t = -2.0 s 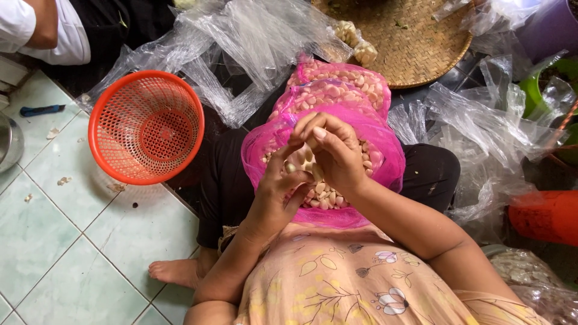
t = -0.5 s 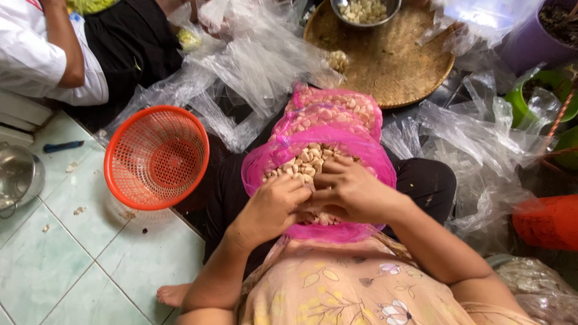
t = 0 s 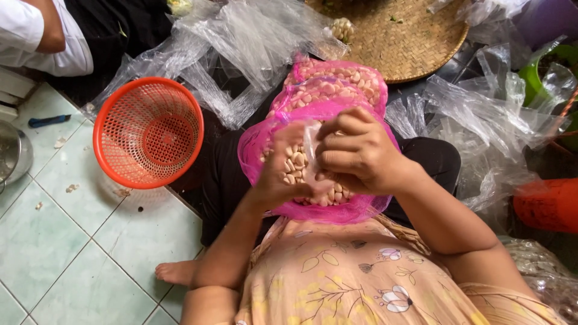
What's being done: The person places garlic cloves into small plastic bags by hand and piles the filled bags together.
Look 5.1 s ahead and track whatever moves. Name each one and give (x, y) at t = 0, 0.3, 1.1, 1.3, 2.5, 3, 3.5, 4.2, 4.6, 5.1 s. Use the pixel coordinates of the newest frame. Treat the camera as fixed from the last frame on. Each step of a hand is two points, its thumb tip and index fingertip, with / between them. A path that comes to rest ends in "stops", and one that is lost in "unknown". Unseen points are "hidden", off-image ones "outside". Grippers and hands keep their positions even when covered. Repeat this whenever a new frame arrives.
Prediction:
small clear plastic bag of garlic: (312, 167) (335, 199) (323, 210) (314, 206) (305, 156) (333, 198) (329, 191) (328, 173) (330, 164) (329, 166)
left hand: (321, 188)/(299, 130) (341, 202)/(348, 196) (321, 214)/(316, 214) (314, 196)/(306, 211) (306, 170)/(310, 186) (316, 187)/(318, 188) (309, 185)/(311, 183) (316, 169)/(325, 163) (315, 162)/(316, 154) (323, 161)/(322, 158)
right hand: (315, 177)/(320, 171) (370, 141)/(363, 136) (340, 209)/(345, 203) (395, 169)/(385, 170) (329, 185)/(336, 181) (322, 174)/(323, 179) (322, 170)/(318, 172) (324, 166)/(317, 149) (324, 163)/(332, 149) (322, 159)/(325, 148)

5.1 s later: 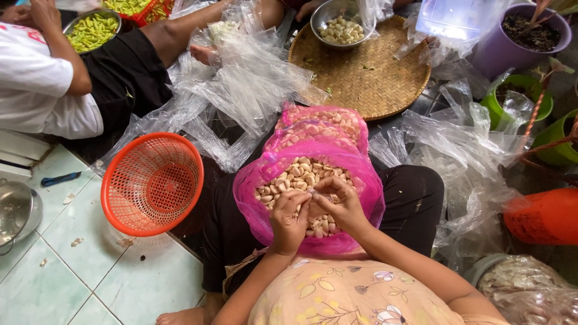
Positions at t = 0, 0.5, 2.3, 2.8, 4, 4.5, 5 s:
small clear plastic bag of garlic: (313, 202) (309, 218) (382, 98) stops
small clear plastic bag: hidden hidden hidden (332, 187) (319, 190) (351, 218) (320, 210)
left hand: (312, 198)/(311, 195) (306, 203)/(305, 206) (213, 271)/(205, 264) (307, 246)/(295, 212) (316, 233)/(316, 232) (309, 221)/(312, 222) (311, 219)/(313, 218)
right hand: (312, 196)/(314, 186) (307, 209)/(299, 205) (446, 164)/(454, 155) (360, 179)/(358, 185) (331, 213)/(330, 211) (315, 226)/(323, 224) (324, 223)/(323, 215)

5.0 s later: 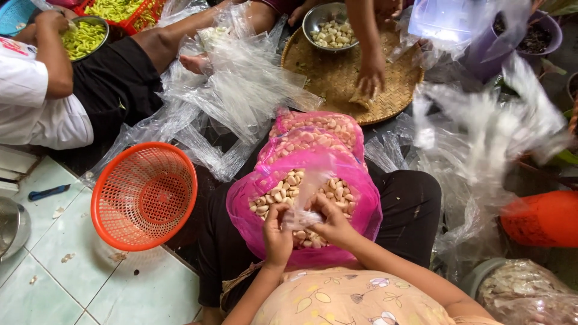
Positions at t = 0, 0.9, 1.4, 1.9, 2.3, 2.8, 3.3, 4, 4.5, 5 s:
small clear plastic bag: (304, 206) (287, 205) (289, 209) (303, 220) (278, 216) (259, 221) (240, 213) (263, 220) (265, 213) (264, 211)
left hand: (295, 215)/(296, 213) (288, 219)/(286, 221) (285, 213)/(284, 206) (312, 234)/(309, 225) (281, 238)/(283, 235) (267, 238)/(265, 239) (241, 227)/(244, 219) (258, 238)/(266, 228) (257, 230)/(268, 222) (254, 226)/(269, 217)
right hand: (308, 218)/(307, 210) (305, 217)/(304, 203) (302, 231)/(298, 227) (316, 224)/(308, 215) (348, 170)/(344, 162) (424, 178)/(427, 179) (387, 177)/(385, 173) (279, 210)/(271, 199) (283, 208)/(277, 196) (280, 210)/(279, 194)

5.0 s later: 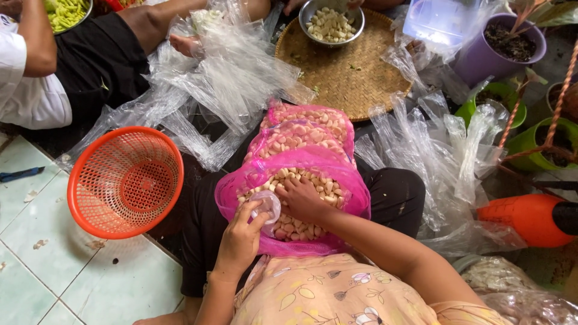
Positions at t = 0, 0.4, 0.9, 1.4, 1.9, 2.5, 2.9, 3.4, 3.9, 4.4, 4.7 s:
small clear plastic bag: (265, 208) (264, 206) (264, 207) (282, 213) (286, 215) (288, 214) (283, 214) (272, 214) (245, 221) (264, 220) (257, 226)
handful of garlic cloves: hidden hidden hidden (313, 199) (294, 197) (287, 208) (284, 215) (270, 218) (245, 220) hidden hidden
left hand: (254, 223)/(269, 214) (254, 222)/(269, 212) (260, 221)/(270, 213) (279, 228)/(284, 220) (291, 226)/(294, 226) (288, 229)/(289, 229) (285, 226)/(289, 226) (273, 228)/(275, 228) (249, 232)/(251, 231) (264, 235)/(266, 235) (259, 241)/(261, 239)
right hand: (277, 206)/(277, 190) (276, 204)/(284, 190) (288, 202)/(287, 190) (311, 176)/(299, 181) (290, 192)/(286, 188) (304, 187)/(286, 194) (299, 192)/(282, 188) (284, 213)/(282, 198) (283, 185)/(283, 185) (271, 215)/(274, 196) (261, 197)/(265, 190)

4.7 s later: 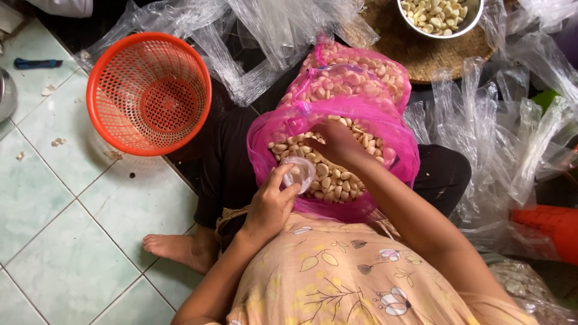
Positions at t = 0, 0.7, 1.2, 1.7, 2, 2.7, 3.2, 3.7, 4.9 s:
small clear plastic bag: (295, 174) (294, 171) (308, 166) (292, 165) (276, 160) (275, 157) (278, 158) (278, 159) (283, 160)
left hand: (295, 191)/(298, 189) (294, 187)/(296, 184) (305, 182)/(309, 180) (295, 181)/(296, 178) (283, 173)/(283, 175) (281, 170)/(282, 171) (284, 173)/(284, 173) (284, 174)/(284, 174) (289, 177)/(289, 176)
right hand: (303, 144)/(308, 137) (304, 146)/(308, 143) (342, 150)/(339, 143) (317, 152)/(315, 144) (298, 149)/(295, 133) (282, 146)/(283, 134) (284, 149)/(285, 138) (293, 156)/(295, 137) (306, 163)/(311, 153)

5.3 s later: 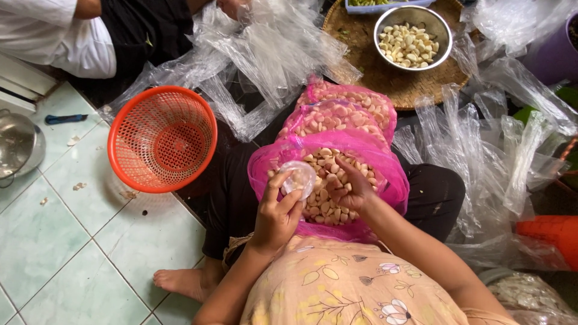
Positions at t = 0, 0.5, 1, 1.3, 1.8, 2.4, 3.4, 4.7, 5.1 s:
small clear plastic bag: (296, 180) (320, 175) (315, 180) (321, 184) (318, 184) (319, 187) (322, 178) (330, 191) (299, 184)
handful of garlic cloves: (341, 184) (369, 179) (321, 173) (326, 178) (323, 179) (324, 186) hidden hidden hidden
left hand: (300, 195)/(301, 194) (322, 190)/(323, 187) (322, 193)/(324, 194) (326, 199)/(325, 200) (327, 201)/(329, 201) (324, 202)/(324, 201) (325, 187)/(324, 186) (315, 195)/(314, 204) (296, 189)/(303, 200)
right hand: (335, 161)/(329, 168) (373, 156)/(362, 165) (317, 154)/(319, 151) (333, 144)/(329, 148) (327, 151)/(313, 158) (337, 172)/(334, 175) (326, 192)/(331, 179) (327, 216)/(328, 215) (334, 215)/(335, 214)

